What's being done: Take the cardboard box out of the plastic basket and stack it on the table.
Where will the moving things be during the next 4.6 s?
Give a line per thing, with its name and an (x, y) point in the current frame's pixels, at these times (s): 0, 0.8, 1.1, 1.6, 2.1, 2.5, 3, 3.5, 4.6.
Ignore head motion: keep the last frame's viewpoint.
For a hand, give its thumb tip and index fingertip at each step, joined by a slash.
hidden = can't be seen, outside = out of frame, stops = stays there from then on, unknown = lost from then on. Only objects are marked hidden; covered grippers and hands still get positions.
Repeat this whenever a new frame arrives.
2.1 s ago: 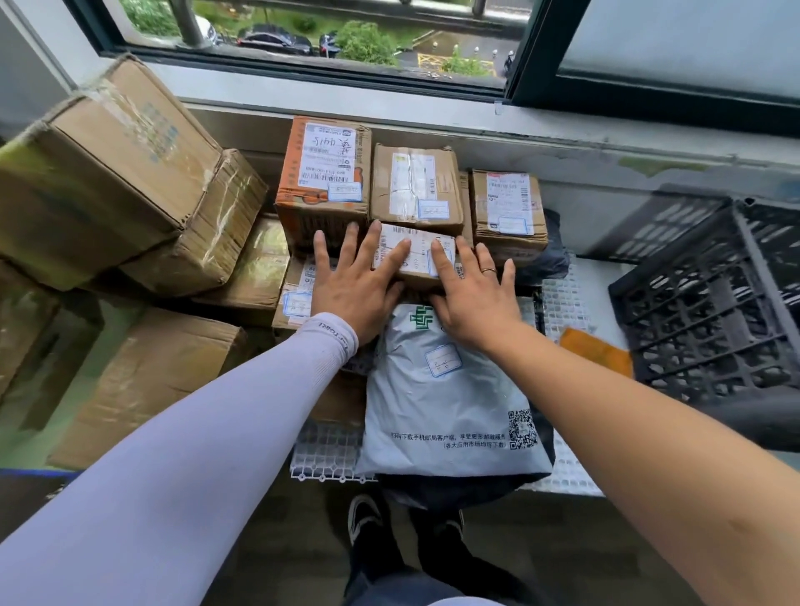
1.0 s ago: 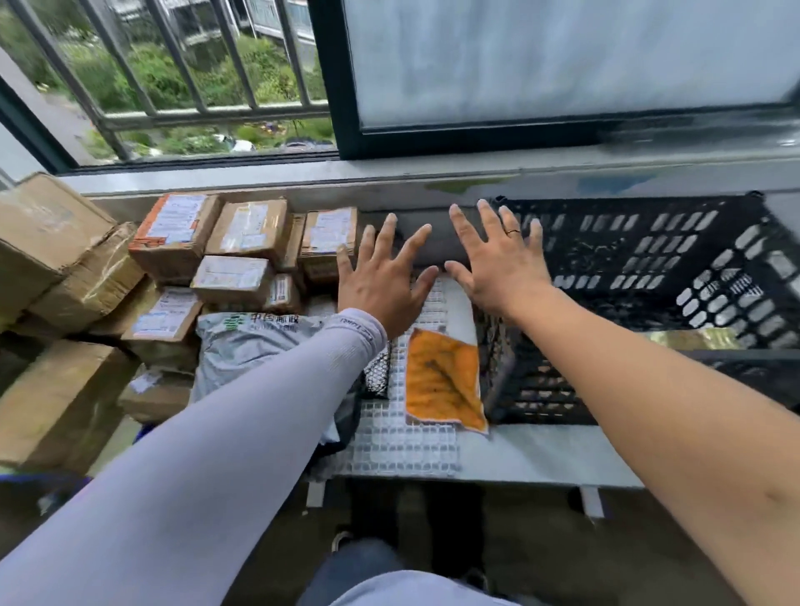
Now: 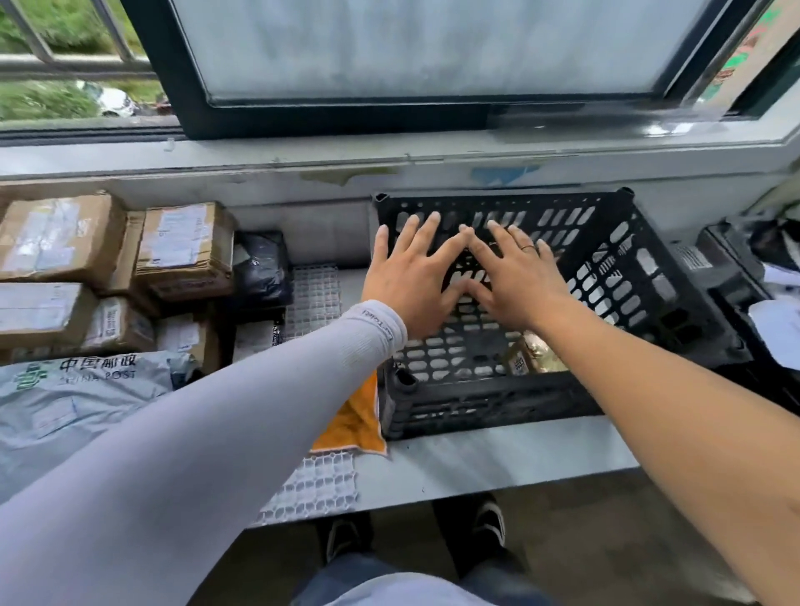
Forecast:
small cardboard box with yellow tape: (545, 354) (545, 354) (545, 354) (561, 354) (554, 346) (542, 335) (534, 335) (537, 298) (453, 273)
left hand: (466, 274)/(465, 226) (575, 350)/(545, 293) (584, 383)/(549, 324) (570, 363)/(547, 309) (555, 373)/(532, 308) (542, 361)/(521, 302) (533, 363)/(517, 297) (524, 330)/(517, 257) (418, 328)/(418, 217)
right hand: (463, 277)/(466, 224) (571, 339)/(549, 279) (586, 378)/(543, 304) (588, 384)/(550, 303) (583, 369)/(550, 296) (573, 357)/(547, 289) (574, 348)/(545, 290) (565, 316)/(555, 247) (488, 308)/(495, 210)

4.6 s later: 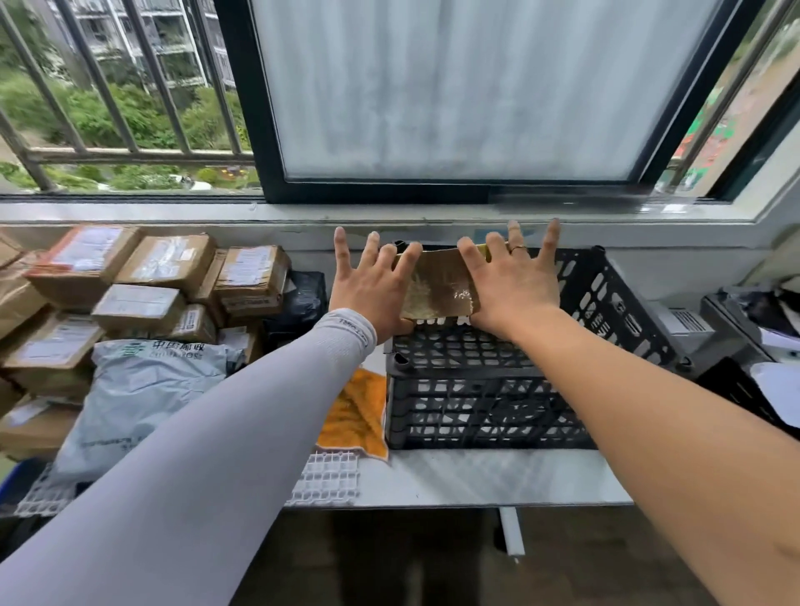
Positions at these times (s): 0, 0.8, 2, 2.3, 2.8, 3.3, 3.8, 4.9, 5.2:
small cardboard box with yellow tape: (440, 284) (439, 254) (176, 252) (162, 245) (98, 248) outside outside (20, 245) (28, 279)
left hand: (412, 320)/(413, 239) (401, 294)/(396, 210) (189, 299)/(165, 203) (165, 299)/(140, 204) (113, 297)/(78, 200) (19, 285)/outside (14, 275)/(12, 194) (38, 257)/(30, 224) (25, 260)/(48, 262)
right hand: (464, 308)/(465, 236) (457, 276)/(451, 204) (230, 282)/(226, 197) (230, 282)/(203, 193) (180, 286)/(154, 205) (52, 281)/(67, 198) (57, 269)/(55, 202) (36, 226)/(135, 210) (80, 211)/(146, 244)

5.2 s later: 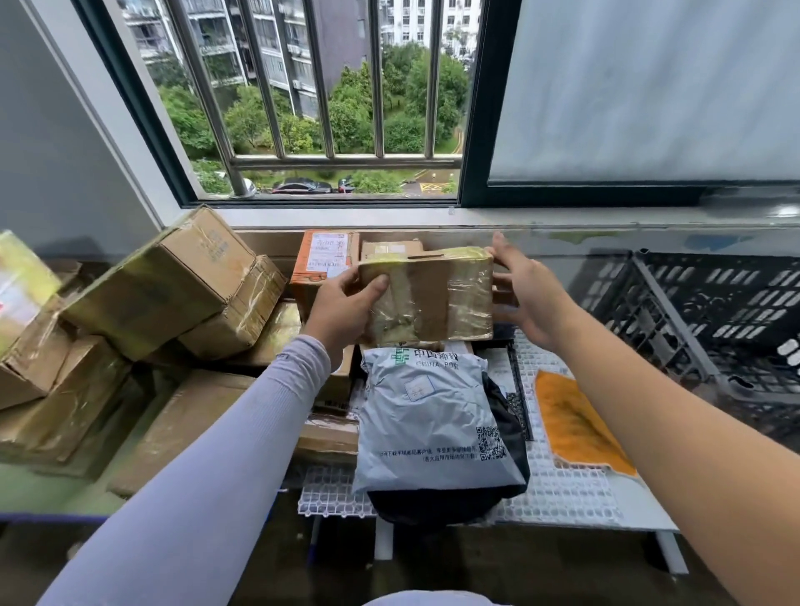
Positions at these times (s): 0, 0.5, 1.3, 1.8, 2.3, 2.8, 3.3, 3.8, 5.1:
small cardboard box with yellow tape: (426, 296) (433, 339) (437, 358) (437, 355) (439, 373) (436, 358) (425, 349) (400, 341) (423, 295)
left hand: (392, 275)/(378, 274) (384, 315)/(380, 317) (353, 320)/(379, 330) (354, 325)/(375, 328) (355, 325)/(374, 335) (361, 338)/(373, 337) (393, 352)/(375, 312) (385, 350)/(365, 320) (414, 329)/(404, 294)
right hand: (491, 229)/(474, 257) (494, 298)/(481, 320) (503, 363)/(495, 340) (499, 341)/(517, 354) (500, 378)/(494, 346) (491, 354)/(504, 344) (458, 356)/(471, 337) (425, 357)/(430, 347) (427, 317)/(438, 288)

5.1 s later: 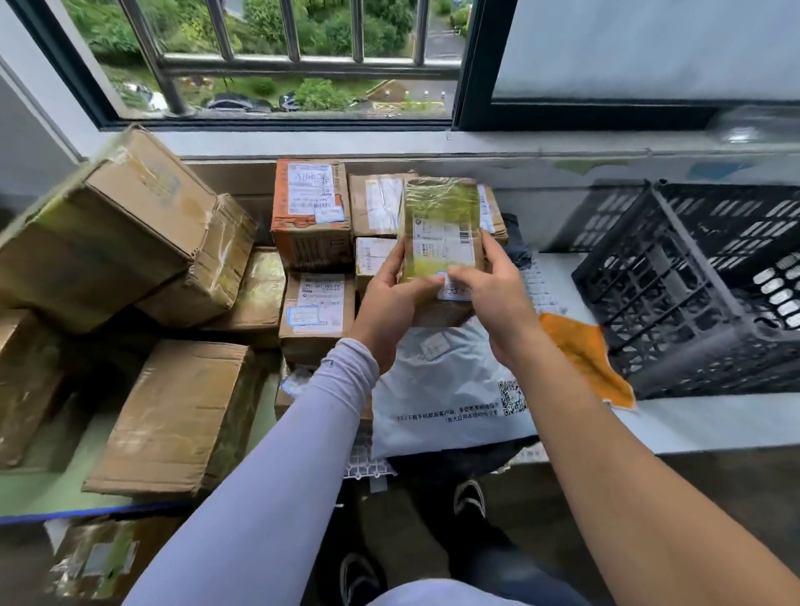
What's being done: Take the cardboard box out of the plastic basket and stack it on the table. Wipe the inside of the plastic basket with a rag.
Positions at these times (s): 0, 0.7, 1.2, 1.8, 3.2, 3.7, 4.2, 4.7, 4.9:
small cardboard box with yellow tape: (442, 244) (456, 173) (453, 171) (446, 173) (438, 191) stops
orange rag: (582, 357) (582, 357) (582, 357) (582, 357) (582, 357) (583, 348) (580, 351) (582, 341) (592, 309)
left hand: (440, 287)/(421, 243) (487, 190)/(463, 170) (479, 181)/(444, 152) (463, 191)/(436, 161) (609, 321)/(589, 290) (582, 390)/(563, 350) (571, 394)/(567, 360) (569, 384)/(561, 347) (565, 341)/(569, 303)
right hand: (454, 272)/(463, 235) (484, 174)/(481, 150) (476, 168)/(480, 153) (465, 172)/(463, 159) (598, 328)/(587, 290) (578, 393)/(568, 350) (582, 401)/(573, 366) (606, 373)/(578, 346) (608, 344)/(589, 310)

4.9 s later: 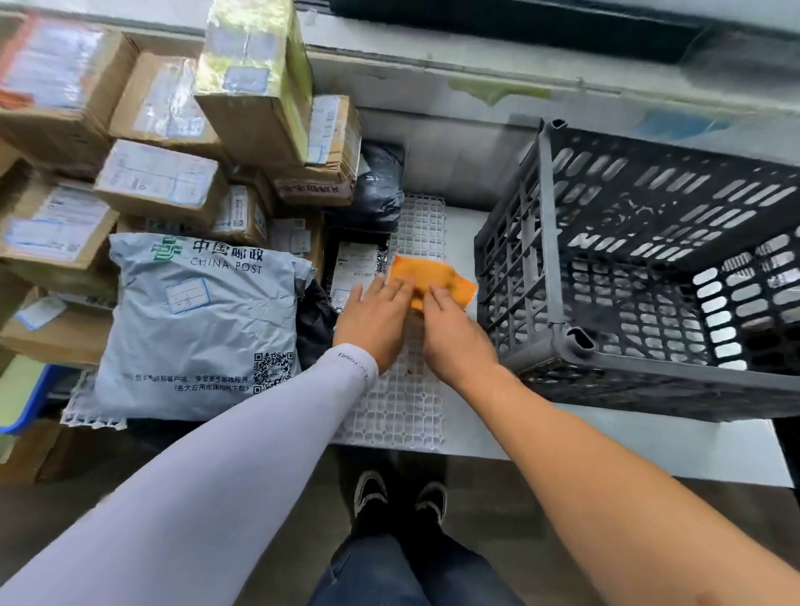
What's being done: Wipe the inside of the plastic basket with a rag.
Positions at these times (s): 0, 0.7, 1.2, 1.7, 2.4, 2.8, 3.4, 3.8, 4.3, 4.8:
orange rag: (430, 282) (606, 92) (668, 126) (650, 156) (650, 164) (753, 185) (686, 172) (663, 172) (756, 182) (717, 172)
left hand: (389, 316)/(408, 271) (550, 155)/(574, 89) (650, 158)/(665, 108) (623, 183)/(628, 119) (587, 177)/(581, 109) (583, 180)/(578, 112) (579, 178)/(581, 104) stops
right hand: (434, 328)/(430, 284) (615, 156)/(618, 91) (679, 168)/(683, 118) (614, 185)/(642, 106) (620, 185)/(660, 113) (719, 206)/(778, 140) (625, 192)/(690, 123) (611, 182)/(652, 111) (711, 195)/(756, 136) (658, 188)/(706, 122)

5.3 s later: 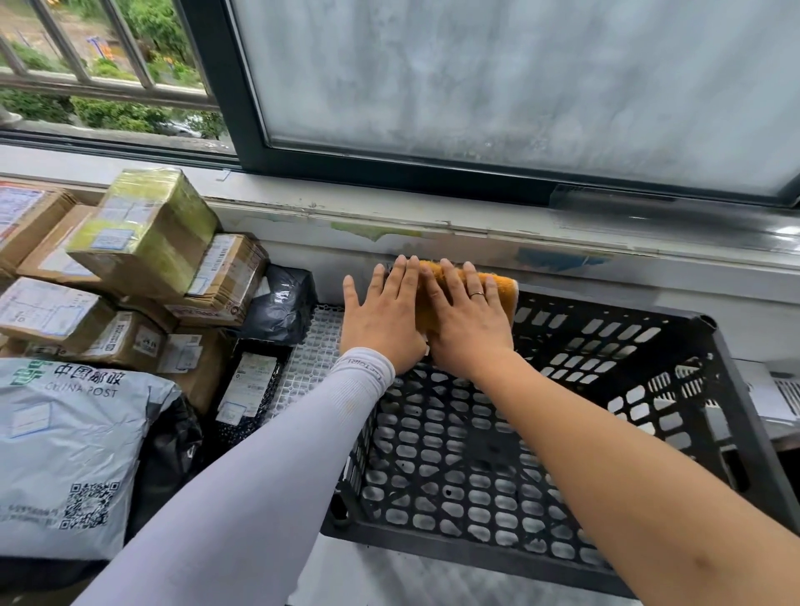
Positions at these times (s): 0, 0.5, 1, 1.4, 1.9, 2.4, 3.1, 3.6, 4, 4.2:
orange rag: (465, 297) (515, 308) (631, 326) (568, 313) (476, 302) (474, 298) (395, 290) (373, 352) (368, 336) (383, 316)
left hand: (415, 322)/(410, 254) (409, 323)/(411, 256) (409, 324)/(411, 257) (413, 321)/(411, 255) (397, 299)/(378, 246) (380, 331)/(355, 298) (377, 324)/(346, 286) (375, 397)/(353, 342) (357, 426)/(304, 368) (353, 457)/(295, 400)
right hand: (422, 328)/(429, 261) (486, 331)/(498, 269) (612, 333)/(640, 287) (528, 315)/(549, 269) (428, 305)/(437, 258) (439, 268)/(439, 258) (364, 348)/(340, 314) (351, 439)/(323, 384) (354, 379)/(339, 333) (352, 341)/(347, 303)

